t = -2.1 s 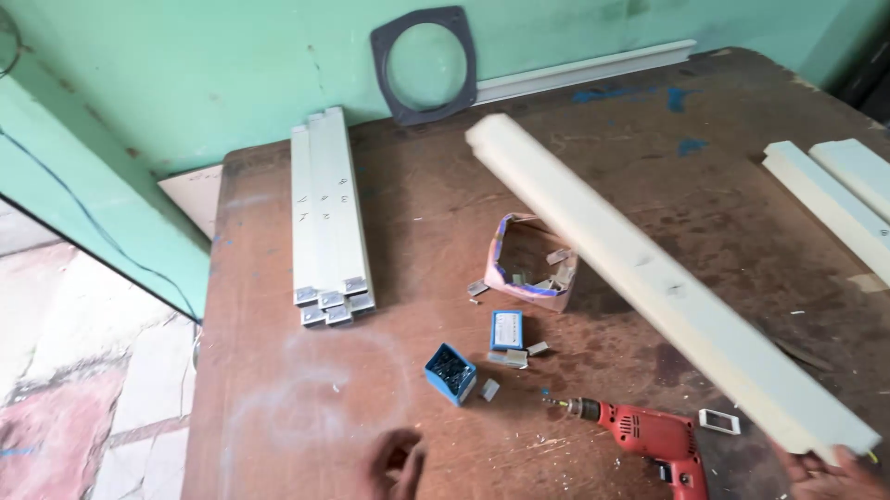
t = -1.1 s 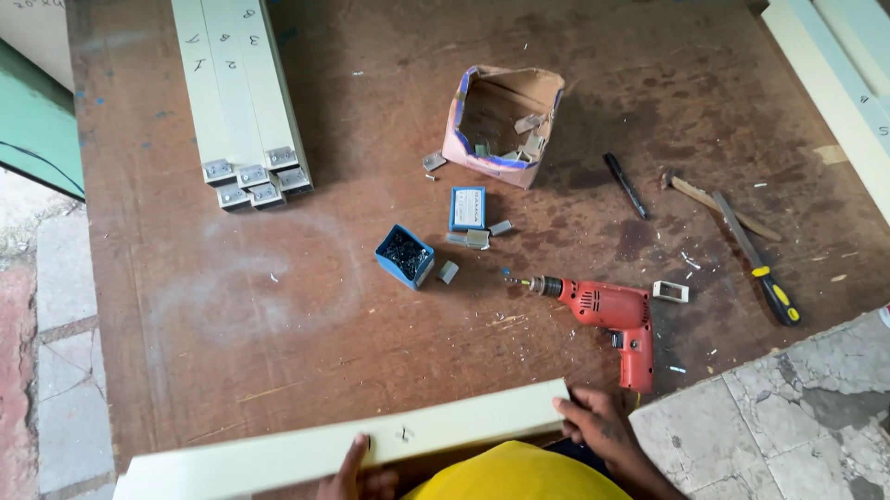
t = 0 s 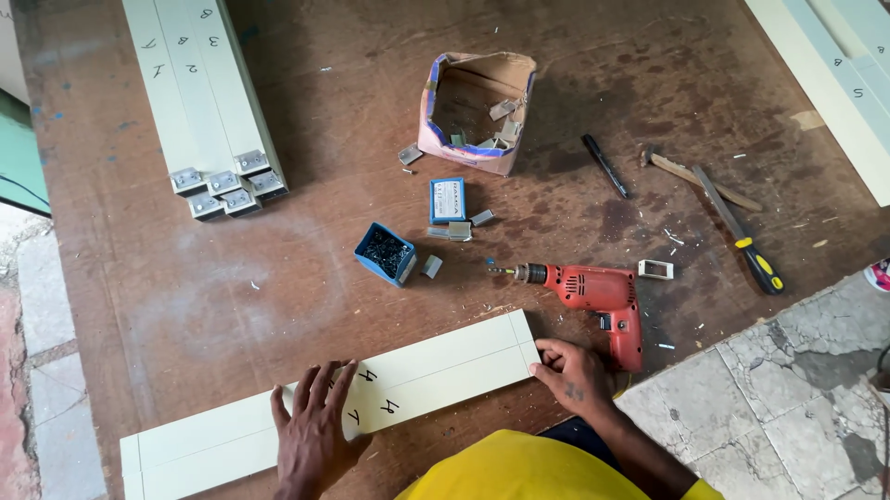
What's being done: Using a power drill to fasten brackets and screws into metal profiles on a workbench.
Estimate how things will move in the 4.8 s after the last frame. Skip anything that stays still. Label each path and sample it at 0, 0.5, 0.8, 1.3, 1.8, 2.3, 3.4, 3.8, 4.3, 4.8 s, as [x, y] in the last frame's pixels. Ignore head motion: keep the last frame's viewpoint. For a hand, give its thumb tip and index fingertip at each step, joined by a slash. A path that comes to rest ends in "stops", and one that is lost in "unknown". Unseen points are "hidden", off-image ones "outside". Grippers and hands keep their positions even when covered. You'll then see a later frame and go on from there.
cream metal profile marked 4 B: [327, 392] [304, 375] stops
cream metal profile marked 4 T: [341, 424] [323, 412] stops
small metal bracket: [459, 229] [459, 229] [459, 229] [459, 229] [459, 229] [459, 229] [451, 228] [448, 227] [486, 301] [489, 306]
left hand: [371, 443]/[348, 360] [486, 396]/[455, 318] [485, 384]/[455, 313] [481, 383]/[453, 314] [484, 385]/[456, 315] [483, 389]/[460, 318] [433, 372]/[418, 343] [416, 374]/[405, 352] [378, 237]/[375, 259] [386, 248]/[381, 252]
right hand: [532, 367]/[537, 344] [525, 343]/[526, 351] [525, 341]/[531, 351] [519, 316]/[517, 319] [531, 328]/[529, 323] [528, 343]/[526, 334] [457, 225]/[462, 220] [455, 230]/[462, 219] [495, 310]/[501, 314] [560, 315]/[565, 318]

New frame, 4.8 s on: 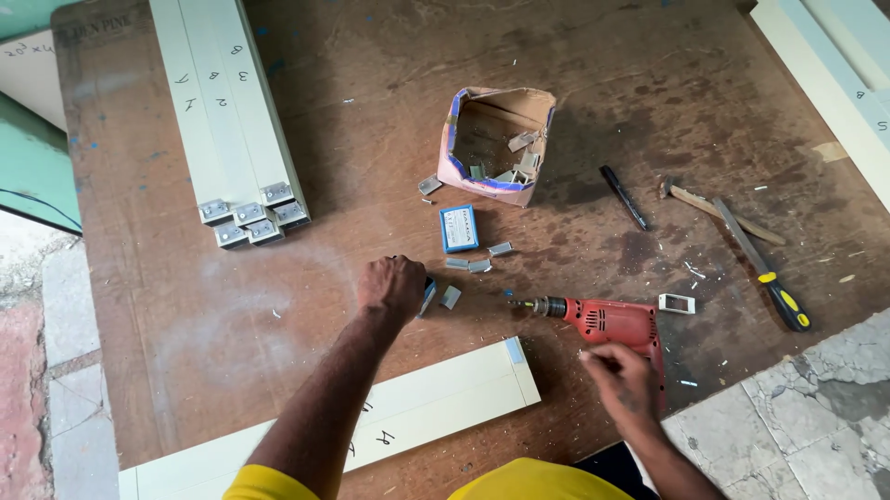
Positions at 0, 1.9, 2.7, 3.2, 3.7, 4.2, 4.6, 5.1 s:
red power drill: [613, 322] hidden hidden [636, 424] [614, 442] [629, 446] [659, 427] [663, 431]
small black screw: hidden hidden hidden [504, 347] [474, 374] [490, 376] [521, 324] [524, 330]
left hand: [411, 284]/[406, 288] [410, 412]/[408, 400] [395, 399]/[377, 404] [400, 387]/[402, 385] [454, 369]/[468, 370] [471, 370]/[486, 372] [473, 402]/[459, 391] [470, 405]/[458, 393]

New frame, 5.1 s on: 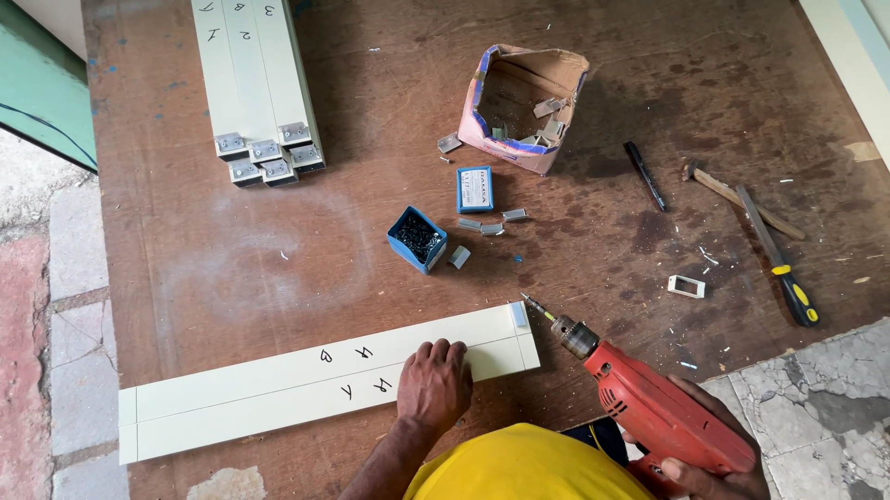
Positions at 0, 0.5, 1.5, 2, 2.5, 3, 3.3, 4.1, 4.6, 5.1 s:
cream metal profile marked 4 B: [330, 361] [322, 360] [312, 365] stops
red power drill: [656, 406] [664, 400] [625, 357] [601, 346] [582, 331] [573, 340] [572, 343] [608, 348] [653, 401] [672, 423]
small black screw: [527, 299] [531, 292] [523, 312] [514, 310] [507, 308] [507, 310] [510, 313] hidden hidden [524, 330]
left hand: [465, 367]/[454, 355] [504, 344]/[483, 304] [510, 335]/[500, 302] [508, 332]/[500, 300] [506, 333]/[499, 302] [503, 333]/[499, 305] [502, 334]/[499, 305] [509, 332]/[501, 304] [513, 336]/[505, 307] [470, 312]/[463, 283]
right hand: [669, 457]/[667, 381] [676, 455]/[676, 380] [644, 407]/[637, 332] [621, 391]/[609, 323] [600, 370]/[578, 300] [614, 373]/[560, 305] [607, 376]/[566, 307] [637, 390]/[612, 315] [672, 451]/[666, 372] [682, 481]/[688, 396]

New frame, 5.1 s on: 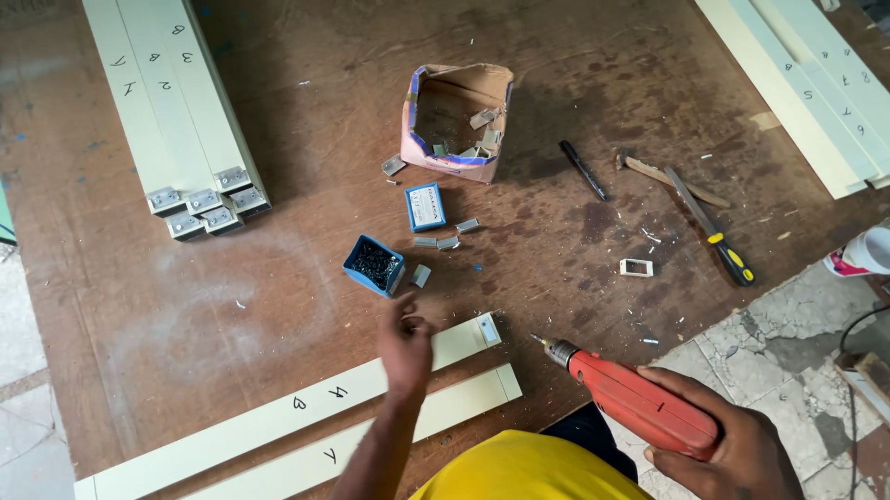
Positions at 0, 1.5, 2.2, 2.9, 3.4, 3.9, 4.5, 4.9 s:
cream metal profile marked 4 B: [292, 408] [292, 408] [292, 408] [292, 408] [292, 408] [288, 373] [275, 355] [275, 355]
red power drill: [637, 400] [604, 383] [561, 382] [540, 378] [536, 359] [598, 387] [630, 417] [632, 420]
small metal bracket: [488, 329] [488, 329] [488, 329] [488, 329] [488, 329] [487, 316] [470, 292] [470, 292]
small black screw: hidden [497, 310] [488, 337] [483, 338] [481, 331] hidden hidden hidden
left hand: [434, 326]/[423, 298] [458, 333]/[442, 308] [478, 344]/[467, 313] [471, 336]/[464, 314] [473, 335]/[466, 313] [477, 329]/[468, 296] [461, 309]/[464, 288] [473, 312]/[480, 283]
right hand: [654, 454]/[647, 371] [610, 433]/[612, 355] [583, 424]/[567, 347] [567, 402]/[541, 343] [560, 391]/[533, 327] [620, 436]/[605, 357] [641, 459]/[639, 386] [650, 451]/[644, 382]

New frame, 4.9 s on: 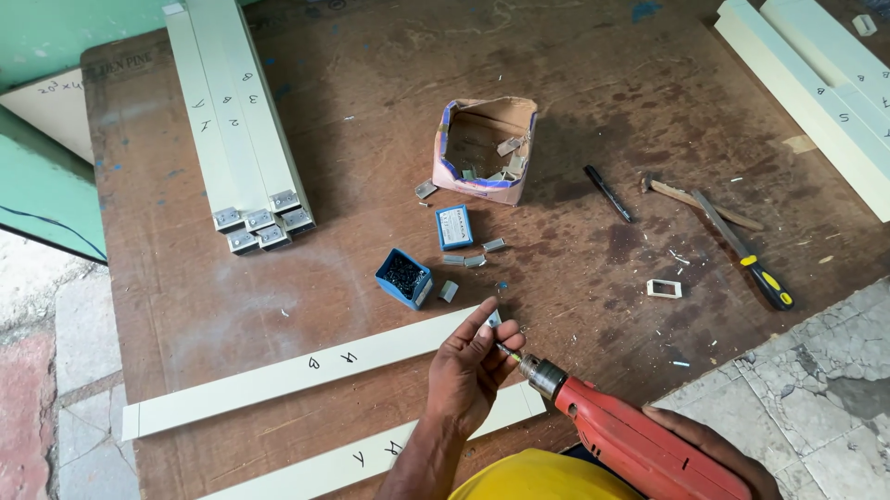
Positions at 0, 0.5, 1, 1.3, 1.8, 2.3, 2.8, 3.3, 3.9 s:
cream metal profile marked 4 T: [343, 465] [343, 465] [343, 465] [311, 451] stops
red power drill: [640, 442] [668, 434] [680, 435] [688, 437] [686, 434] [599, 402] [574, 398] [565, 396] [545, 387]
small metal bracket: [448, 290] hidden hidden hidden [497, 365] [491, 364] stops
small black screw: [501, 346] [528, 320] [543, 315] [540, 319] [536, 329] [488, 354] [481, 362] [478, 362] [475, 353]
left hand: [484, 330]/[492, 302] [477, 305]/[476, 285] [493, 361]/[495, 338] [464, 376]/[460, 351] [502, 385]/[484, 345] [492, 382]/[476, 337] [487, 379]/[470, 335] [489, 379]/[471, 336] [489, 381]/[478, 353]
right hand: [657, 473]/[653, 404] [674, 477]/[680, 405] [683, 487]/[701, 409] [692, 488]/[707, 410] [690, 483]/[697, 405] [621, 447]/[603, 373] [591, 437]/[573, 363] [578, 434]/[565, 360] [569, 422]/[541, 354]

